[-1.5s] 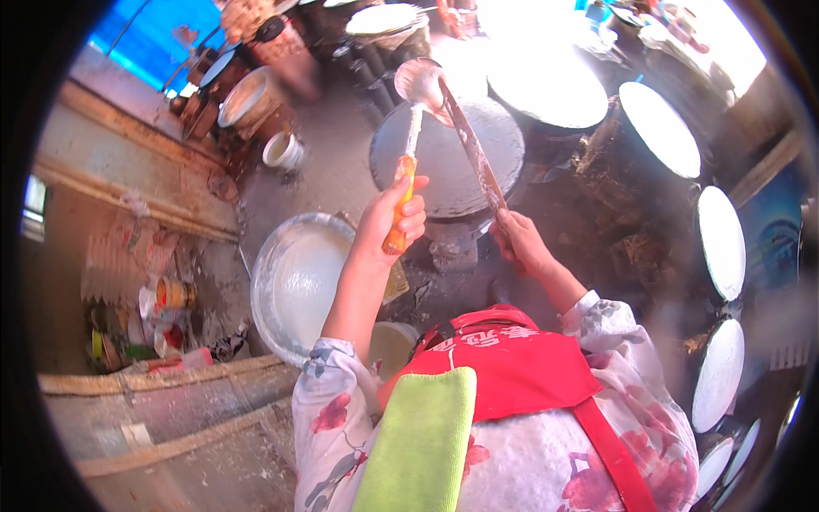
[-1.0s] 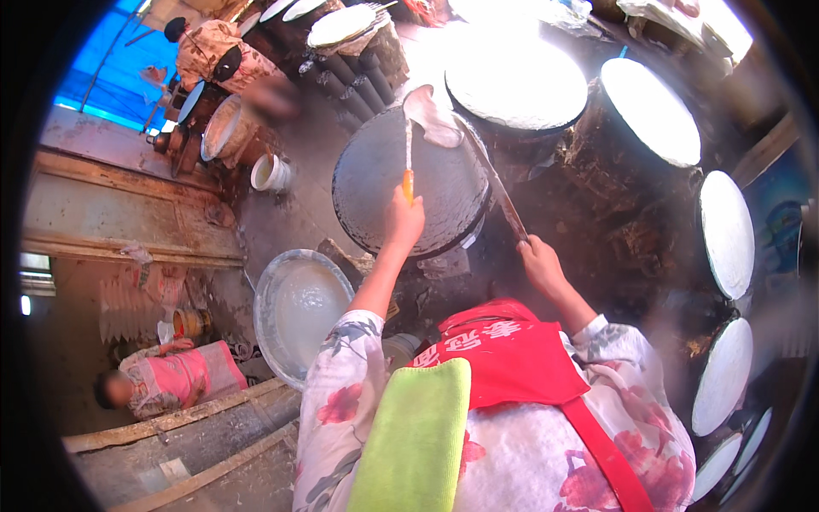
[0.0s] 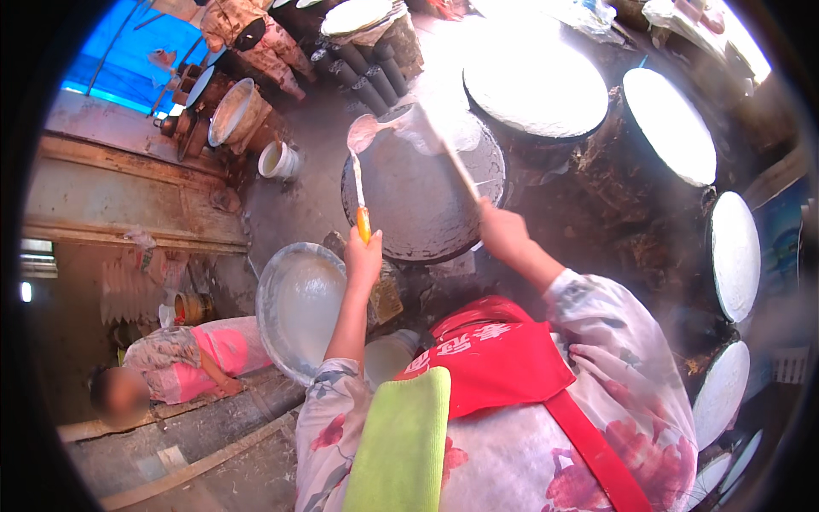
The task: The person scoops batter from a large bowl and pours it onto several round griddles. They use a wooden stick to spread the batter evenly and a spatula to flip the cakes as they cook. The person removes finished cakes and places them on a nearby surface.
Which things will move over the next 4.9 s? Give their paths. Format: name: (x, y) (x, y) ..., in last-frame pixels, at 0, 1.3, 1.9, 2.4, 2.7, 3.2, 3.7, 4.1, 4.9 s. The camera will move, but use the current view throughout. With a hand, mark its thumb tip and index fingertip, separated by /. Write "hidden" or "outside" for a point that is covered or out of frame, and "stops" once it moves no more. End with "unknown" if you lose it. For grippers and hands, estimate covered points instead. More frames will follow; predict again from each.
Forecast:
metal ladle with orange handle: (358, 182) (333, 249) (329, 270) (335, 282) (336, 285) (360, 303) (411, 294) (322, 319) (344, 321)
flat wooden spreading stick: (453, 156) (436, 128) (403, 192) (409, 183) (400, 201) (439, 203) (488, 207) (404, 255) (466, 240)
left hand: (377, 234)/(366, 233) (359, 287)/(358, 291) (357, 305)/(356, 307) (363, 314)/(363, 314) (366, 319)/(366, 319) (390, 346)/(388, 347) (409, 361)/(392, 341) (353, 360)/(354, 349) (369, 362)/(375, 352)
right hand: (492, 218)/(491, 203) (476, 179)/(480, 178) (477, 200)/(475, 195) (483, 183)/(481, 179) (476, 186)/(474, 183) (518, 186)/(517, 185) (540, 262)/(542, 263) (444, 294)/(448, 298) (504, 289)/(507, 294)

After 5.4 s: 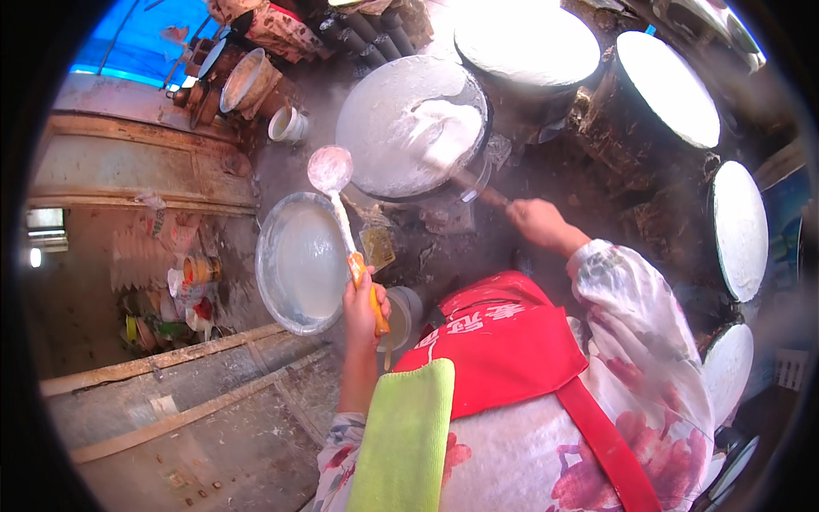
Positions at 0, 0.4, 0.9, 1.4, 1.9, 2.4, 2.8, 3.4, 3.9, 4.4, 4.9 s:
metal ladle with orange handle: (346, 230) (356, 228) (362, 224) (367, 216) (365, 214) (366, 198) (365, 194) (337, 212) (296, 266) (295, 288) (306, 246)
flat wooden spreading stick: (468, 182) (465, 181) (444, 66) (447, 116) (442, 119) (475, 127) (448, 126) (355, 161) (416, 166) (476, 135) (415, 258)
left hand: (363, 272)/(373, 268) (374, 271)/(384, 266) (381, 271)/(391, 265) (379, 261)/(393, 254) (381, 258)/(391, 254) (382, 239)/(387, 237) (377, 230)/(384, 231) (333, 240)/(353, 232) (297, 300)/(314, 287) (297, 316)/(309, 307) (299, 284)/(317, 279)
right hand: (512, 204)/(521, 212) (527, 194)/(535, 198) (492, 99)/(500, 105) (504, 162)/(503, 160) (499, 126)/(501, 128) (517, 186)/(521, 188) (478, 184)/(482, 189) (421, 205)/(430, 203) (464, 189)/(470, 191) (502, 201)/(505, 202) (481, 292)/(488, 288)

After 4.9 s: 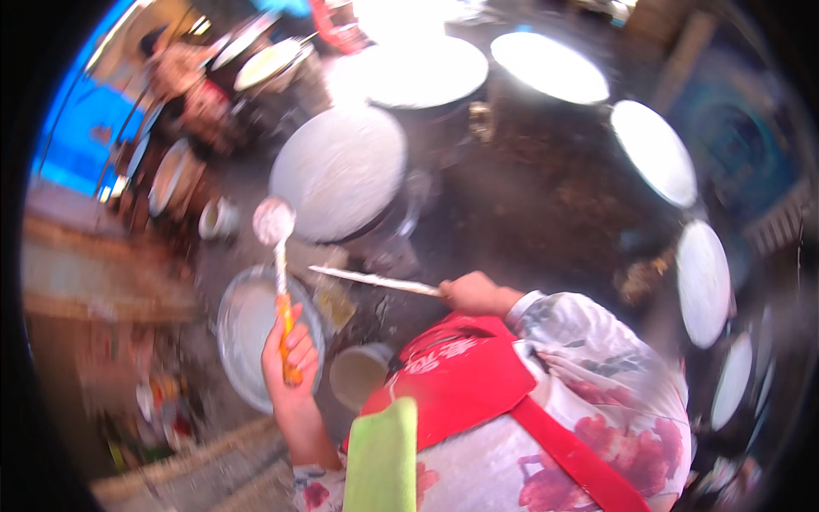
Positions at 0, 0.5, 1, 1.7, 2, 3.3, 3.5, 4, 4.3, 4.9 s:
metal ladle with orange handle: (280, 275) (418, 187) (506, 131) (478, 125) (464, 125) (494, 115) (491, 118) (495, 119) (492, 131) (513, 153)
flat wooden spreading stick: (381, 282) (507, 194) (554, 124) (555, 133) (570, 147) (493, 54) (484, 47) (638, 2) (734, 88) hidden
large thin round pancake: (549, 68) (549, 68) (549, 68) (549, 68) (549, 68) (549, 68) (555, 72) (607, 31) (677, 126) (670, 444)
left hand: (280, 317)/(298, 305) (387, 224)/(415, 225) (490, 156)/(507, 161) (478, 153)/(490, 158) (467, 153)/(477, 158) (488, 139)/(499, 144) (487, 145)/(498, 150) (488, 144)/(499, 150) (473, 148)/(485, 158) (483, 153)/(492, 167)
right hand: (452, 291)/(457, 287) (522, 259)/(527, 265) (578, 171)/(584, 183) (582, 183)/(589, 194) (588, 197)/(595, 208) (532, 82)/(534, 80) (537, 74)/(535, 73) (636, 22)/(637, 26) (725, 101)/(722, 105) outside

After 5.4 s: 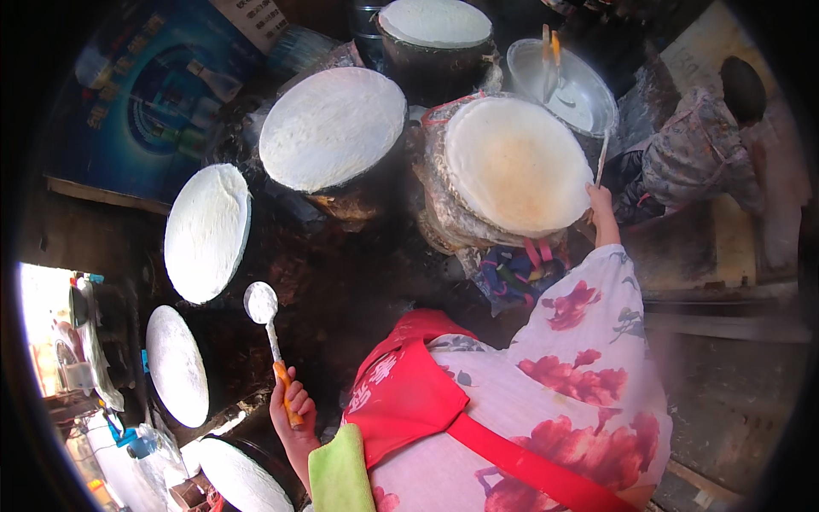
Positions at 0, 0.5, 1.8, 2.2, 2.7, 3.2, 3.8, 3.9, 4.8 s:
metal ladle with orange handle: (274, 347) (270, 355) (506, 485) (509, 465) outside (558, 506) hidden hidden outside
flat wooden spreading stick: (601, 160) (447, 88) (351, 383) (368, 396) (398, 468) (407, 456) (422, 467) (428, 470) (394, 466)
large thin round pancake: (518, 164) (520, 145) stops
left hand: (277, 379)/(291, 369) (286, 389)/(295, 377) (514, 464)/(520, 463) (519, 453)/(514, 444) (591, 508)/(576, 509) (562, 492)/(551, 487) outside outside outside
right hand: (587, 183)/(584, 186) (491, 143)/(495, 146) (362, 319)/(361, 312) (382, 335)/(381, 327) (384, 405)/(380, 396) (390, 396)/(386, 391) (402, 409)/(398, 404) (408, 412)/(404, 407) (396, 405)/(393, 396)

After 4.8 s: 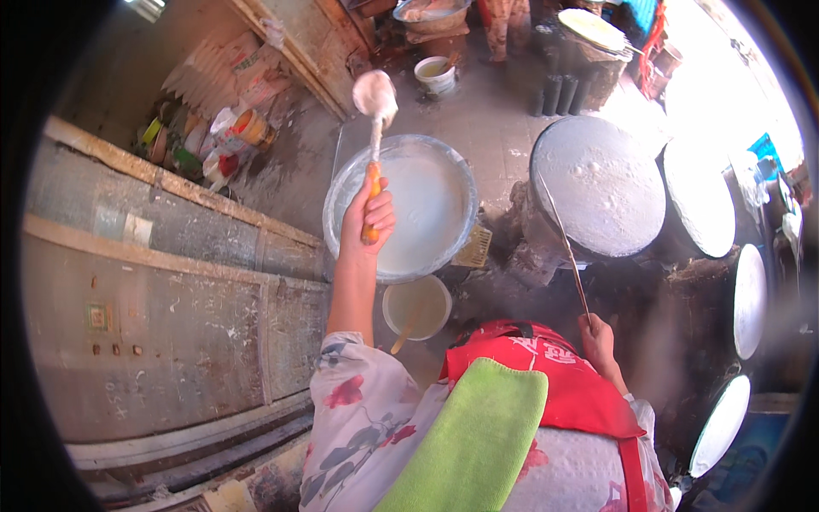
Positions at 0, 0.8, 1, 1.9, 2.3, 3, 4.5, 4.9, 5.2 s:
metal ladle with orange handle: (375, 147) (575, 122) (672, 142) (760, 334) (759, 313) (762, 288) (750, 262) (753, 266) (767, 257)
flat wooden spreading stick: (567, 246) (648, 262) (687, 267) (738, 361) (750, 345) (757, 323) (760, 324) (761, 316) (763, 311)
left hand: (366, 180)/(383, 183) (562, 146)/(568, 161) (662, 187)/(651, 191) (746, 343)/(742, 340) (741, 318)/(744, 305) (746, 295)/(747, 283) (737, 277)/(731, 267) (742, 281)/(738, 276) (753, 281)/(750, 280)
right hand: (583, 319)/(584, 325) (642, 329)/(638, 333) (671, 325)/(665, 331) (716, 372)/(711, 372) (729, 355)/(724, 359) (734, 341)/(732, 341) (742, 344)/(740, 344) (740, 342)/(740, 340) (748, 343)/(746, 341)

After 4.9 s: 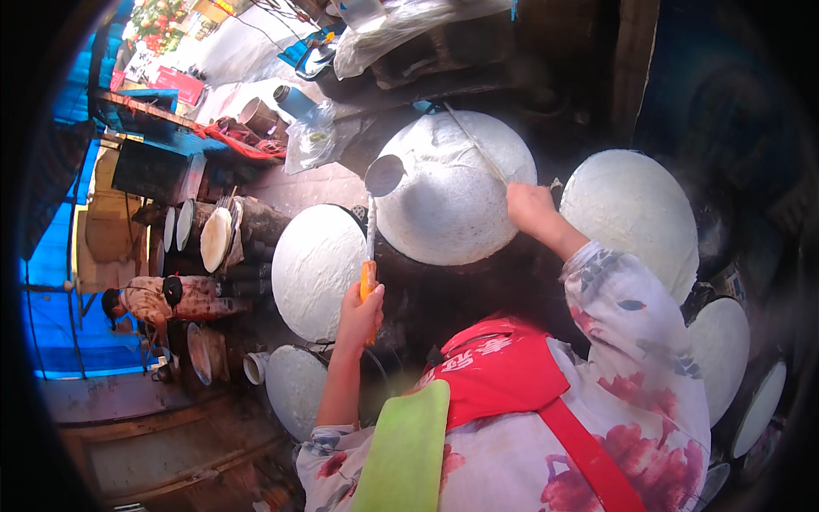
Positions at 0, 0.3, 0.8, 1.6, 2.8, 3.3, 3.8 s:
metal ladle with orange handle: (371, 241) (347, 228) (337, 251) (342, 284) (401, 300) (330, 313) (327, 345)
flat wooden spreading stick: (477, 146) (469, 144) (436, 165) (422, 164) (497, 247) (407, 262) (450, 270)
left hand: (382, 285)/(379, 287) (372, 286)/(376, 280) (358, 298)/(367, 296) (361, 323)/(370, 323) (405, 357)/(393, 350) (354, 359)/(360, 352) (347, 384)/(356, 378)
right hand: (508, 204)/(507, 200) (512, 185)/(511, 185) (503, 197)/(501, 196) (491, 176)/(491, 176) (550, 297)/(559, 298) (436, 304)/(441, 309) (473, 317)/(472, 320)

